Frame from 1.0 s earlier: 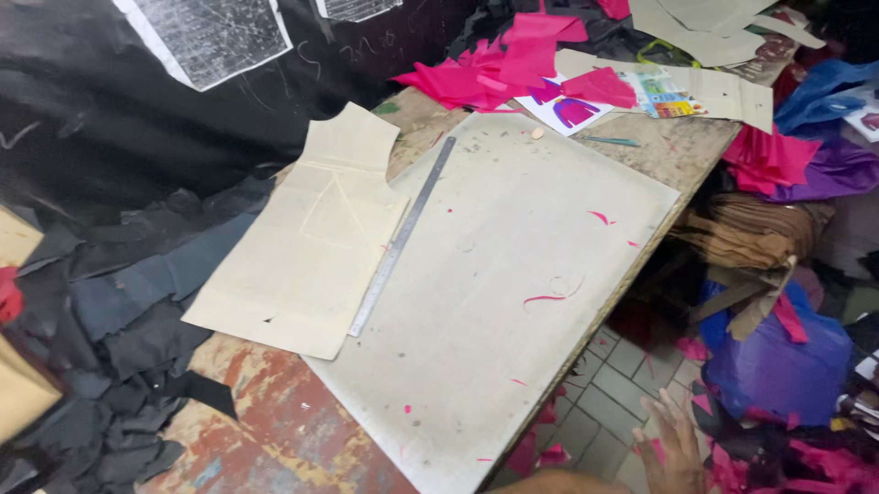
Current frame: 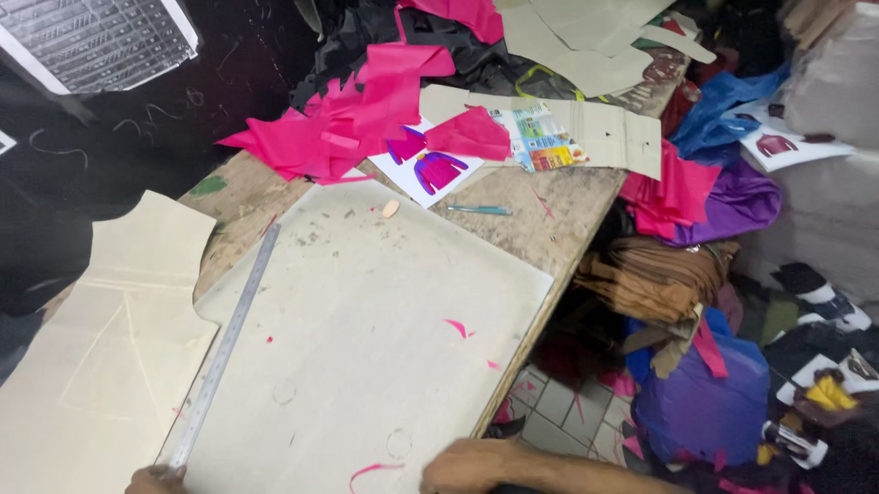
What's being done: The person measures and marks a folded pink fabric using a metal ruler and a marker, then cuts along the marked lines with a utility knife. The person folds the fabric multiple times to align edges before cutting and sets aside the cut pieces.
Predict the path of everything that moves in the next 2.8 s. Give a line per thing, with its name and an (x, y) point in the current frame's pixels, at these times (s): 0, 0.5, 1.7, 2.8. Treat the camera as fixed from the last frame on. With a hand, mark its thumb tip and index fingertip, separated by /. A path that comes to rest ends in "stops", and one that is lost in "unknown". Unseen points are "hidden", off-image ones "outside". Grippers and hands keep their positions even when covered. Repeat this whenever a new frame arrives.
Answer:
long metal ruler: (227, 346) (223, 358) (264, 393) (419, 312)
left hand: (178, 446)/(150, 449) (187, 478)/outside outside (389, 478)/outside
right hand: (438, 482)/(433, 477) (510, 312)/(497, 305) (508, 231)/(491, 217) (527, 265)/(496, 259)

